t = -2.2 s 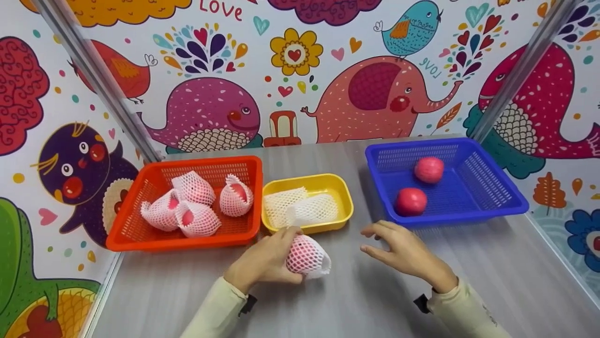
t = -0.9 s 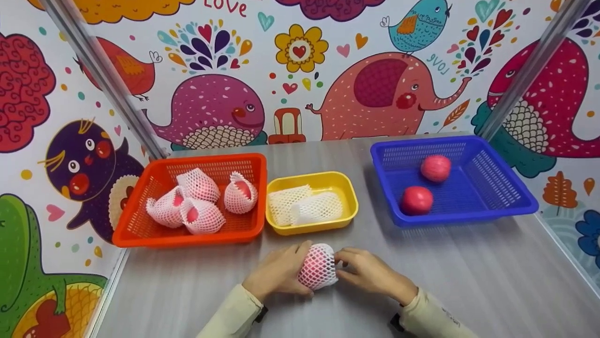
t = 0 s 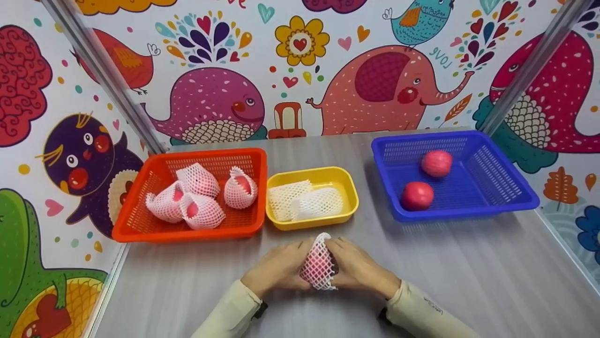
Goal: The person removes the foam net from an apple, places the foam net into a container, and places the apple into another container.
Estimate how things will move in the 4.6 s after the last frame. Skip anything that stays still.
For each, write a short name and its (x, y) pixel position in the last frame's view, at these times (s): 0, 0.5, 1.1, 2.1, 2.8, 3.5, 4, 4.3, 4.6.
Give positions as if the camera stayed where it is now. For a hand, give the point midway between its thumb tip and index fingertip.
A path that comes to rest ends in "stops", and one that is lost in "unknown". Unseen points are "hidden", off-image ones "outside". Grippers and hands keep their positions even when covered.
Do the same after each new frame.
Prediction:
red apple: (318, 265) (325, 260) (335, 254) (337, 260) (340, 261) (334, 261) (334, 261) (354, 234) (393, 202)
white foam net: (320, 263) (319, 259) (314, 257) (321, 172) stops
left hand: (312, 266) (304, 269) (294, 267) (305, 181) (307, 180) (292, 238) (294, 251) stops
right hand: (319, 268) (328, 260) (335, 259) (339, 263) (339, 264) (336, 264) (336, 263) (357, 238) (393, 208)

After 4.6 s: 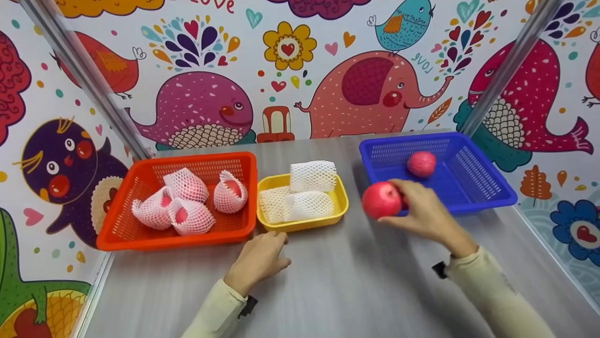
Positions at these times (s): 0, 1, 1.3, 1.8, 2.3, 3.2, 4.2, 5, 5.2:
red apple: (382, 201) (438, 188) stops
left hand: (288, 257) (286, 261) (285, 260) (288, 260) (289, 260) (293, 258) (257, 209) (239, 200) (238, 202)
right hand: (382, 207) (440, 194) (438, 194) (435, 183) (404, 195) (353, 235) (350, 245) (354, 248) (353, 249)

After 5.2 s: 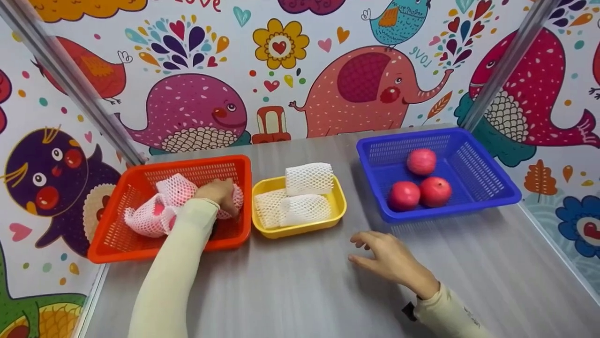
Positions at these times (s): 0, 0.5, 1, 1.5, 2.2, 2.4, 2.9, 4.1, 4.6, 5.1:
red-yellow apple: (231, 199) (230, 194) (228, 189) (246, 197) (295, 242) (310, 257) (312, 267) (286, 268) stops
white foam net: (232, 199) (231, 194) (229, 190) (248, 198) (296, 243) (311, 259) (312, 268) (287, 270) stops
left hand: (233, 208) (230, 195) (234, 189) (252, 197) (299, 247) (313, 261) (314, 270) (285, 271) stops

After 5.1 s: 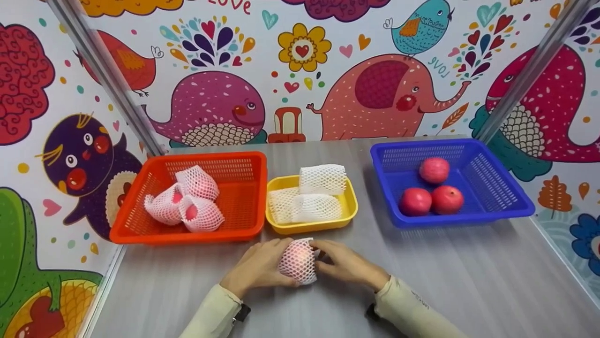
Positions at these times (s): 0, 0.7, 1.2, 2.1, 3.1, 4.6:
red-yellow apple: (298, 261) (307, 262) (313, 267) (333, 261) stops
white foam net: (299, 261) (308, 262) (313, 267) (308, 259) (324, 178) (308, 200)
left hand: (296, 267) (306, 268) (310, 270) (292, 262) (311, 187) (293, 243)
right hand: (310, 260) (315, 268) (319, 272) (332, 266) stops

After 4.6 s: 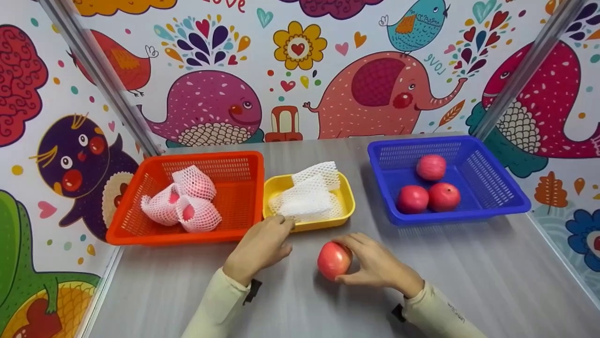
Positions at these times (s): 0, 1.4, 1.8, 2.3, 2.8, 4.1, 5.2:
red-yellow apple: (334, 261) (397, 151) (394, 162) (391, 170) (393, 175) stops
left hand: (291, 242) (295, 259) (294, 260) (293, 261) (297, 261) (302, 262) (247, 207)
right hand: (334, 264) (396, 153) (394, 165) (392, 172) (393, 160) (368, 218) (365, 231)

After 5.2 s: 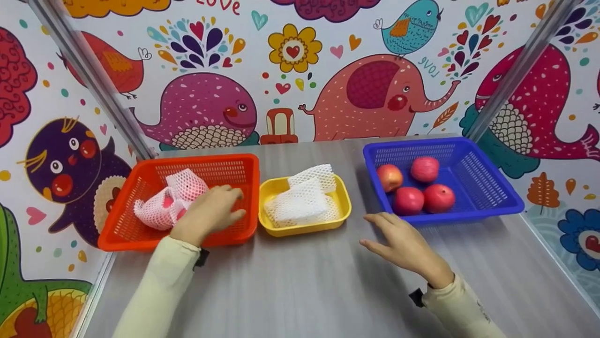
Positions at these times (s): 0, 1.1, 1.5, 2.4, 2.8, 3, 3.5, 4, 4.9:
apple in white foam net: (182, 213) (201, 218) (202, 214) (247, 204) (288, 231) (297, 239) (310, 260) stops
left hand: (243, 211) (198, 225) (202, 218) (247, 212) (285, 235) (296, 245) (310, 266) (308, 267) (306, 263)
right hand: (362, 234) (358, 247) (358, 249) (354, 251) (354, 252) (354, 252) (353, 254) (352, 255) (346, 258)

